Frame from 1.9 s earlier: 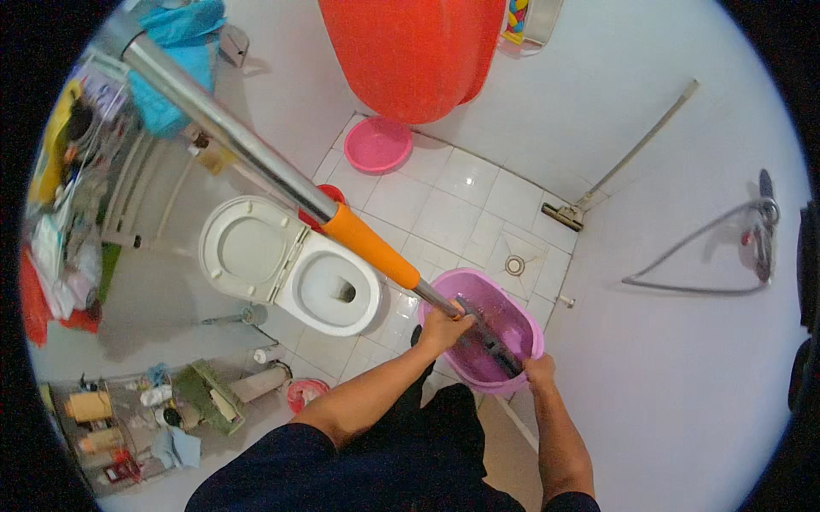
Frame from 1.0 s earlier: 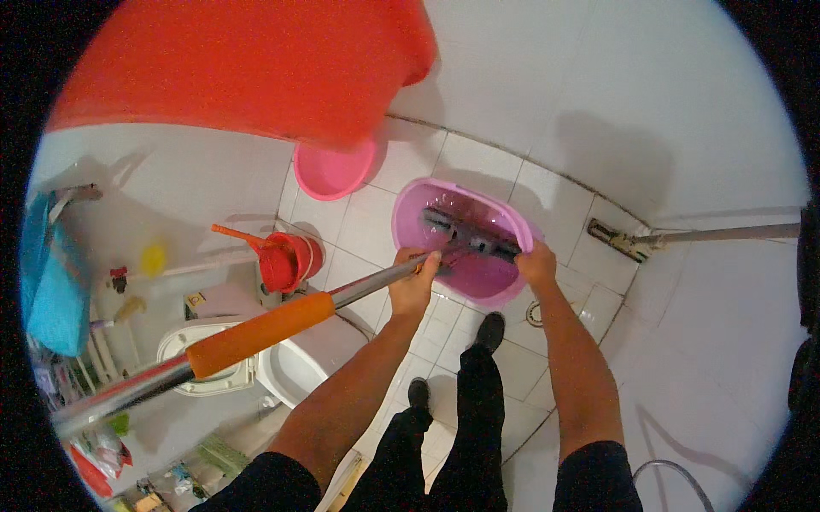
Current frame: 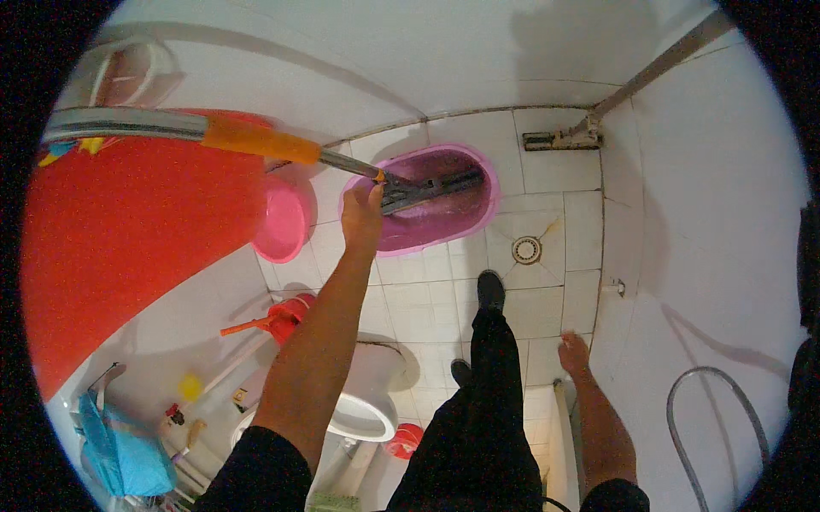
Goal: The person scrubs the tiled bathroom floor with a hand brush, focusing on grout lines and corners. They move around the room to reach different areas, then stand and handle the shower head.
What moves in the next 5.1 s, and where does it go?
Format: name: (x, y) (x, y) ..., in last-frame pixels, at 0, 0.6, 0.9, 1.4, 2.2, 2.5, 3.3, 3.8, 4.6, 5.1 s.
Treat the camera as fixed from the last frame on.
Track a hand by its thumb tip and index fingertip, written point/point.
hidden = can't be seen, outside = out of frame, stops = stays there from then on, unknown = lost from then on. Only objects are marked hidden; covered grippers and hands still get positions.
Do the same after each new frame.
sponge mop with orange grip: (295, 148) (358, 182) stops
left hand: (376, 185)/(368, 191) (410, 440)/(407, 430) (385, 484)/(384, 481) outside (498, 509)/(504, 505) (503, 509)/(509, 506) outside outside outside outside
right hand: (559, 346)/(561, 336) (566, 427)/(566, 420) (563, 438)/(563, 428) (543, 446)/(543, 433) (439, 472)/(435, 461) (424, 494)/(419, 485) (396, 500)/(393, 494) (389, 496)/(388, 489) (487, 503)/(490, 495) (486, 508)/(486, 501)

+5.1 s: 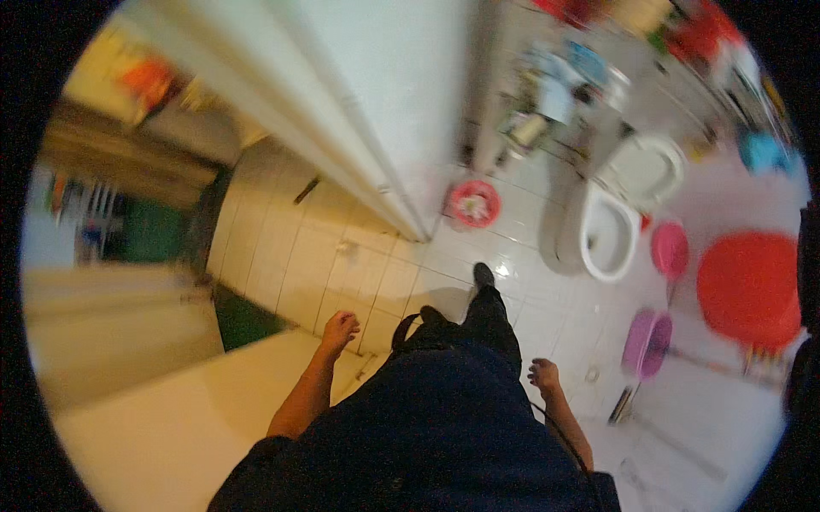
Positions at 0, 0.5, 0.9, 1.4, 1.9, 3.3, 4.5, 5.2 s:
left hand: (353, 316)/(355, 317) (354, 375)/(356, 377) (349, 369)/(353, 370) (284, 341)/(289, 342) (251, 312)/(256, 314) (186, 268)/(190, 269) (207, 140)/(209, 142) (223, 136)/(224, 137)
right hand: (531, 366)/(527, 361) (523, 308)/(520, 301) (496, 287)/(496, 283) (437, 256)/(436, 253) (400, 261)/(402, 258) (279, 212)/(285, 210) (217, 252)/(225, 254) (220, 275)/(225, 276)

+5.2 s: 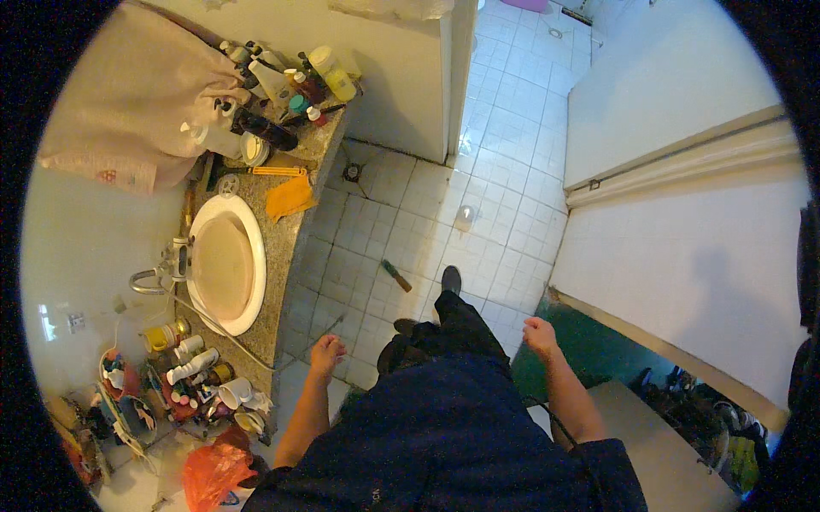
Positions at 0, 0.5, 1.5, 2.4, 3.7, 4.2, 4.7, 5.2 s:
yellow-orange cloth: (290, 197) (290, 197) (290, 197) (295, 201) (290, 216) stops
left hand: (337, 339)/(338, 339) (344, 334)/(346, 334) (315, 294)/(307, 286) (293, 220)/(294, 212) (350, 355)/(346, 349) (350, 340)/(346, 335) (357, 347)/(352, 344) (377, 334)/(372, 329)
right hand: (526, 327)/(524, 323) (535, 301)/(534, 294) (524, 306)/(525, 302) (530, 353)/(532, 346) (514, 311)/(516, 303) (520, 327)/(521, 317) (535, 304)/(534, 298) (552, 279)/(550, 273)

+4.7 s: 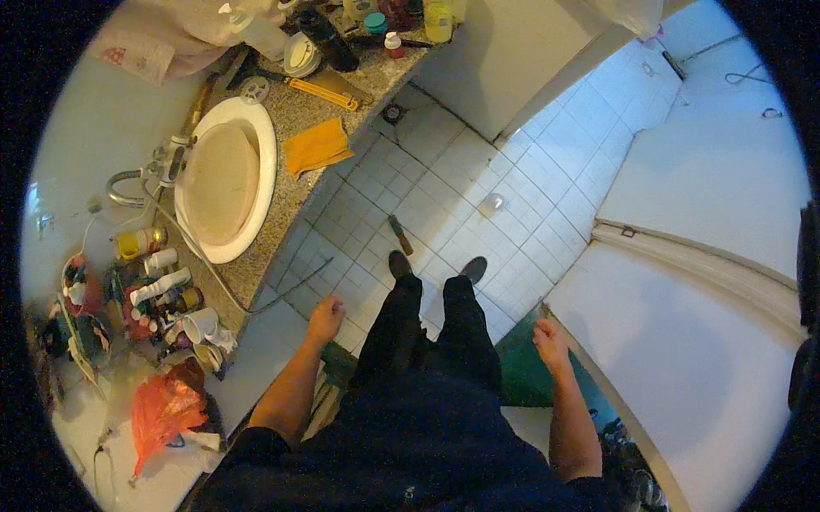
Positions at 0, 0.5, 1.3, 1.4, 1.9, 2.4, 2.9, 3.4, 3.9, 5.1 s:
clear bottle with white pump: (491, 204) (491, 204) (491, 204) (491, 204) (489, 200) (420, 178) (392, 184) stops
wooden hand brush with green bristles: (400, 234) (400, 234) (400, 234) (400, 234) (400, 234) (400, 234) (400, 234) (401, 233) (398, 234) (577, 249)
left hand: (343, 310)/(339, 304) (371, 305)/(366, 298) (416, 252)/(417, 241) (416, 250)/(418, 238) (419, 242)/(426, 226) (414, 248)/(423, 232) (409, 248)/(419, 233) (412, 250)/(424, 235) (414, 246)/(424, 233) (418, 239)/(426, 223)
right hand: (536, 330)/(537, 323) (559, 310)/(558, 302) (510, 216)/(503, 201) (509, 214)/(502, 201) (502, 203)/(499, 197) (418, 179)/(418, 172) (389, 187)/(390, 180) (406, 246)/(409, 245) (411, 236)/(407, 231) (568, 253)/(578, 251)

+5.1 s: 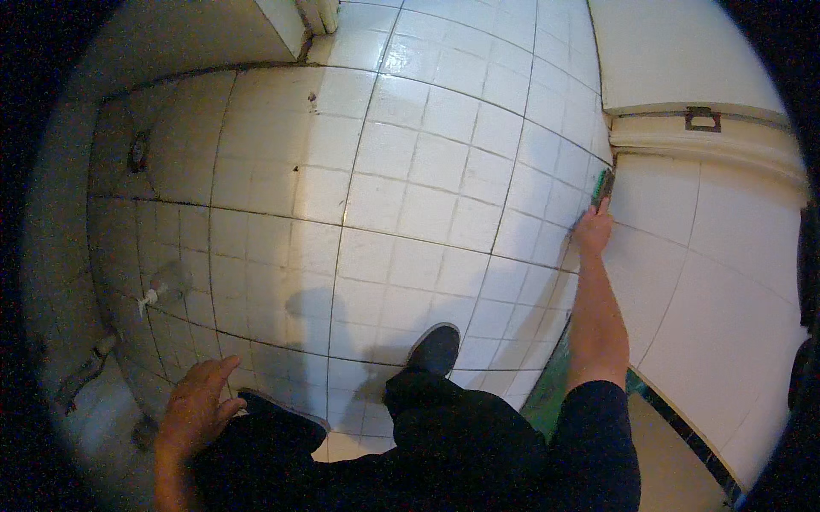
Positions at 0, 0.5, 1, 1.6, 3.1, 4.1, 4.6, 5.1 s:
wooden hand brush with green bristles: (601, 196) (570, 186) (541, 180) (588, 216) (584, 256) (595, 240) (590, 186) (553, 292)
left hand: (240, 408)/(233, 360) (234, 406)/(229, 358) (232, 403)/(228, 353) (248, 392)/(242, 347) (260, 411)/(256, 366) (264, 389)/(260, 346) (254, 390)/(248, 348) (260, 371)/(263, 333)
right hand: (589, 210)/(603, 200) (562, 213)/(575, 194) (537, 209)/(548, 185) (582, 226)/(595, 210) (572, 261)/(585, 245) (581, 251)/(597, 234) (590, 207)/(606, 189) (537, 299)/(555, 288)

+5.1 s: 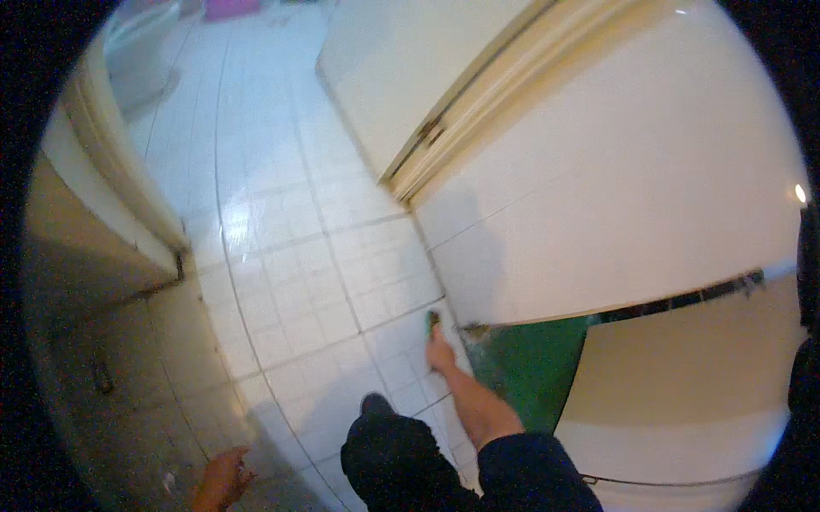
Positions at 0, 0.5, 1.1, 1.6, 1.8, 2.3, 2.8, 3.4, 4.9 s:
wooden hand brush with green bristles: (433, 328) (376, 324) (353, 309) (389, 309) (416, 271) (428, 216) (427, 214) (417, 202) (453, 307)
left hand: (253, 470)/(243, 444) (243, 438)/(237, 422) (238, 426)/(234, 414) (258, 494)/(240, 468) (255, 473)/(239, 446) (258, 457)/(244, 436) (260, 460)/(246, 439) (260, 463)/(246, 443) (270, 476)/(257, 448)
right hand: (431, 340)/(441, 325) (384, 353)/(390, 337) (377, 331)/(380, 318) (393, 325)/(400, 303) (415, 286)/(425, 269) (423, 230)/(431, 218) (424, 231)/(431, 219) (412, 220)/(416, 207) (446, 328)/(451, 310)

